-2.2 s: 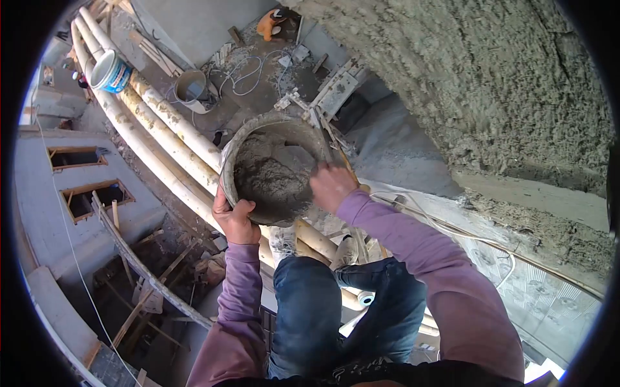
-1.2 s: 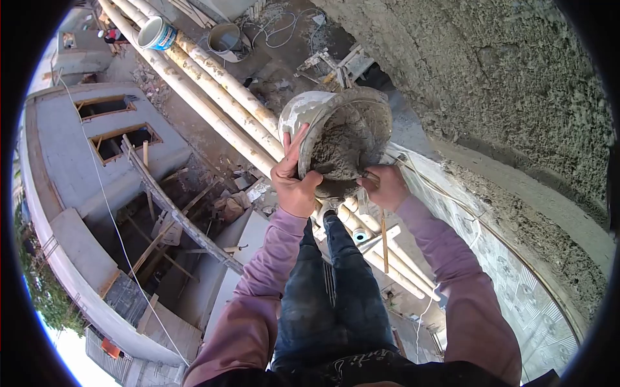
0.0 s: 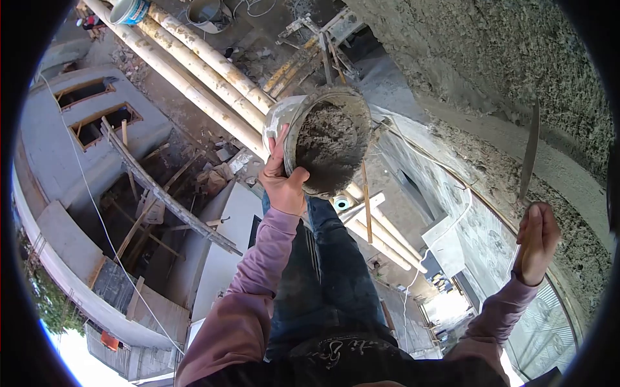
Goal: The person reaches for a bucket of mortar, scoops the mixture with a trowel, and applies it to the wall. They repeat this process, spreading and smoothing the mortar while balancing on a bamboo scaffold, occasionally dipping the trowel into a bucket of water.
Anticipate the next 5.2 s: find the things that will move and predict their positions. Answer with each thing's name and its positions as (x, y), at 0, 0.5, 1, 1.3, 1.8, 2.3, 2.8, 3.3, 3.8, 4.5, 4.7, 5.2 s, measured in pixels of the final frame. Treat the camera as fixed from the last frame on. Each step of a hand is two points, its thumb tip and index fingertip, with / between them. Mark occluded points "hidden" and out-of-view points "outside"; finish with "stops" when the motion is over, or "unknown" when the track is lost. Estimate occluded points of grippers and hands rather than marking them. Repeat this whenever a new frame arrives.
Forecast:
white mortar-stained bucket: (318, 141) (338, 125) (307, 145) (312, 158) (296, 147) (287, 123) (280, 116) (252, 147) (269, 123) (251, 102) (244, 110) (231, 132)
metal trowel with wooden handle: (529, 164) (423, 128) (441, 119) (478, 133) (411, 135) (352, 109) (319, 122) (410, 81) (327, 125) (296, 114) (280, 116) (519, 88)
left hand: (303, 175)/(291, 132) (310, 162)/(298, 116) (286, 175)/(275, 139) (290, 186)/(279, 150) (276, 181)/(263, 142) (276, 164)/(262, 113) (260, 158)/(239, 114) (241, 175)/(222, 143) (260, 161)/(246, 112) (236, 146)/(216, 99) (225, 153)/(204, 113) (223, 172)/(203, 128)
right hand: (524, 197)/(517, 207) (424, 161)/(430, 153) (441, 150)/(448, 145) (471, 171)/(479, 167) (451, 152)/(446, 161) (376, 133)/(382, 123) (347, 149)/(354, 136) (455, 103)/(457, 124) (357, 147)/(360, 138) (327, 140)/(331, 123) (325, 153)/(331, 130) (527, 139)/(521, 147)

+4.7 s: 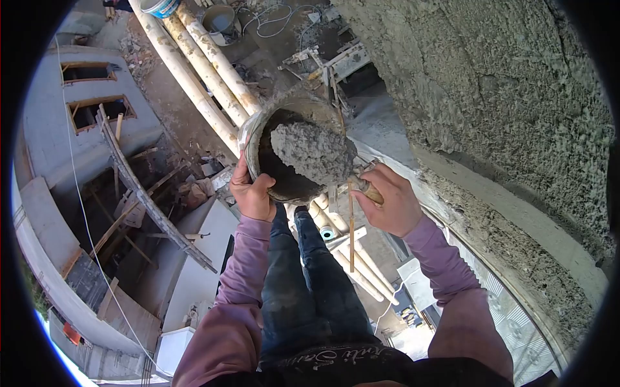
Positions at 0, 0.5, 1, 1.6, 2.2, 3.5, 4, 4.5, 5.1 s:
white mortar-stained bucket: (291, 147) (275, 162) (302, 138) (286, 134) (256, 156) (286, 137) (235, 163) (298, 147) (358, 146)
metal trowel with wooden handle: (327, 161) (496, 160) (352, 142) (313, 154) (444, 73) (317, 151) (447, 30) (335, 158) (399, 157)
left hand: (268, 180)/(254, 141) (262, 196)/(248, 153) (293, 176)/(298, 128) (262, 169)/(247, 127) (236, 192)/(221, 155) (258, 179)/(240, 135) (218, 200)/(200, 163) (279, 187)/(271, 135) (339, 190)/(358, 151)
right hand: (359, 195)/(365, 178) (496, 194)/(491, 199) (377, 176)/(378, 166) (340, 179)/(343, 165) (484, 110)/(478, 129) (350, 185)/(355, 167) (491, 69)/(485, 91) (350, 185)/(353, 171) (409, 194)/(412, 182)

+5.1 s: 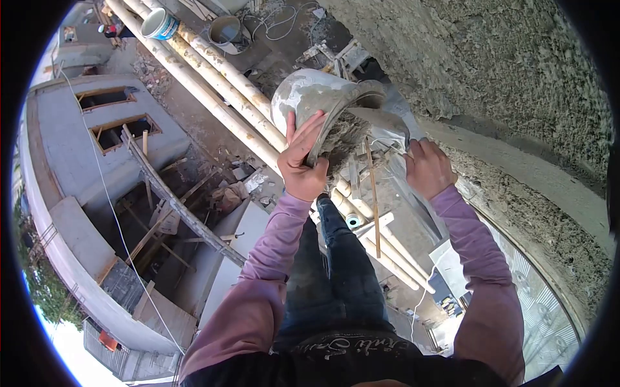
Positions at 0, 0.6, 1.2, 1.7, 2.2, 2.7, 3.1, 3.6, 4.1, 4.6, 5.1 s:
white mortar-stained bucket: (325, 116) (365, 148) (321, 168) (331, 168) (327, 175) (323, 179) (319, 186) (335, 145) (335, 116) (337, 154) (315, 178)
metal trowel with wooden handle: (387, 126) (382, 158) (503, 165) (420, 130) (479, 157) (379, 245) (458, 205) (379, 134) (374, 136) (363, 169) (473, 175)
left hand: (317, 159)/(324, 120) (335, 173)/(328, 135) (301, 191)/(291, 160) (303, 193)/(296, 161) (302, 196)/(296, 168) (296, 207)/(288, 175) (309, 215)/(301, 177) (323, 182)/(328, 139) (323, 178)/(341, 139) (303, 190)/(290, 145) (290, 201)/(280, 167)
right hand: (404, 162)/(405, 149) (401, 185)/(407, 173) (508, 191)/(504, 199) (424, 154)/(430, 149) (476, 192)/(484, 189) (436, 248)/(438, 242) (475, 241)/(474, 239) (396, 173)/(396, 164) (382, 157)/(384, 146) (385, 201)/(393, 188) (503, 202)/(497, 215)

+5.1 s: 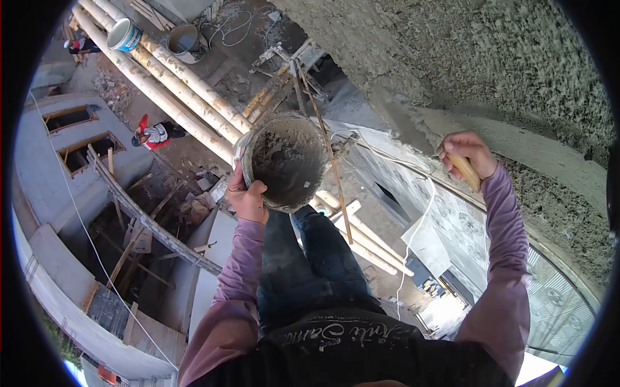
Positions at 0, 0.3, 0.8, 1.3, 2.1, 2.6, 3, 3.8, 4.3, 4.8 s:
white mortar-stained bucket: (281, 162) (283, 155) (279, 157) (286, 161) (274, 132) (261, 119) (247, 106) (275, 124) (260, 160) (296, 132)
metal trowel with wooden handle: (422, 137) (507, 161) (430, 124) (435, 141) (301, 101) (283, 130) (284, 144) (298, 127) (401, 106) (330, 123)
left hand: (260, 185)/(248, 155) (260, 182)/(250, 151) (257, 183)/(250, 153) (261, 183)/(253, 156) (256, 159)/(244, 122) (241, 146)/(229, 111) (239, 135)/(231, 98) (250, 159)/(235, 127) (243, 184)/(230, 158) (275, 159)/(267, 120)
right hand: (455, 156)/(452, 169) (500, 201)/(496, 204) (434, 156)/(440, 152) (449, 181)/(460, 174) (320, 135)/(318, 122) (314, 150)/(312, 140) (318, 151)/(311, 136) (325, 151)/(329, 137) (436, 119)/(436, 131) (348, 144)/(346, 131)

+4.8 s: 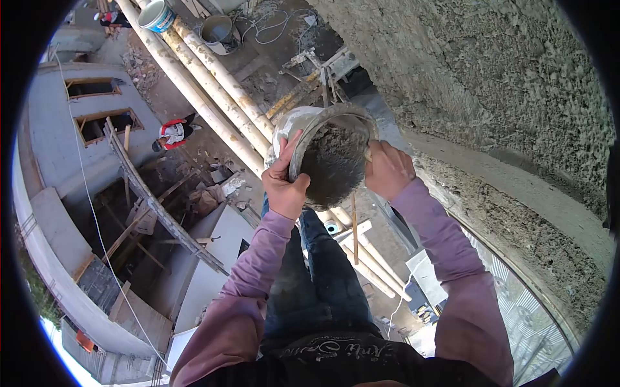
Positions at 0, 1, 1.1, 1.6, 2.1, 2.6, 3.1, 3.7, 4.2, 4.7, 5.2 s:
white mortar-stained bucket: (326, 153) (281, 132) (277, 125) (268, 98) (281, 125) (253, 163) (341, 142) (321, 135) (311, 134) (309, 119) (300, 86)
metal trowel with wooden handle: (362, 147) (311, 130) (297, 142) (300, 151) (296, 131) (508, 124) (356, 122) (329, 136) (332, 120) (327, 138) (345, 123)
left hand: (299, 178)/(298, 135) (263, 168)/(258, 126) (262, 161)/(257, 121) (261, 159)/(267, 119) (249, 162)/(235, 130) (232, 197)/(218, 166) (301, 169)/(302, 125) (286, 163)/(297, 119) (281, 159)/(287, 117) (280, 144)/(287, 102) (280, 138)/(292, 100)
right hand: (377, 173)/(378, 159) (332, 160)/(331, 159) (326, 166)/(324, 159) (301, 153)/(302, 147) (329, 162)/(337, 151) (520, 148)/(515, 166) (367, 172)/(363, 151) (348, 176)/(343, 161) (353, 177)/(350, 163) (346, 168)/(344, 158) (381, 155)/(377, 136)

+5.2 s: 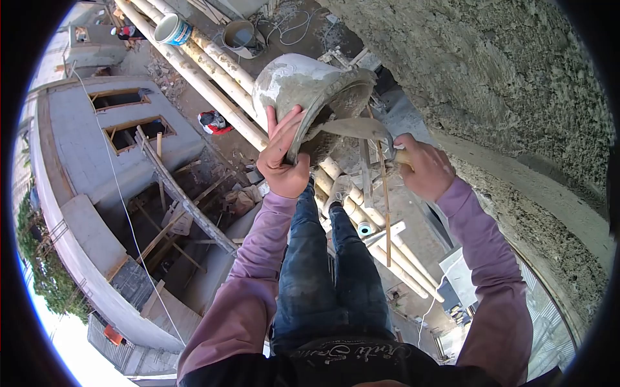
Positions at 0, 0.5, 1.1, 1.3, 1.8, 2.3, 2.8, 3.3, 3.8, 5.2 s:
white mortar-stained bucket: (312, 102) (337, 120) (340, 197) (328, 213) (349, 277) (259, 339) (208, 305) (229, 299) (281, 312) (389, 374)
metal trowel with wooden handle: (366, 133) (344, 165) (396, 294) (471, 305) (551, 315) (495, 197) (531, 193) (574, 244) (549, 228) (384, 316)
left hand: (297, 155)/(304, 117) (308, 174)/(307, 128) (302, 234)/(291, 193) (299, 242)/(286, 206) (291, 301)/(275, 263) (214, 364)/(170, 339) (187, 335)/(159, 313) (201, 334)/(176, 310) (248, 333)/(222, 308) outside/(293, 384)
right hand: (404, 164)/(400, 144) (363, 191)/(363, 179) (443, 328)/(452, 314) (510, 315)/(505, 316) (534, 353)/(539, 345) (484, 231)/(496, 214) (510, 235)/(520, 221) (540, 296)/(553, 284) (534, 263)/(525, 269) (421, 327)/(431, 314)

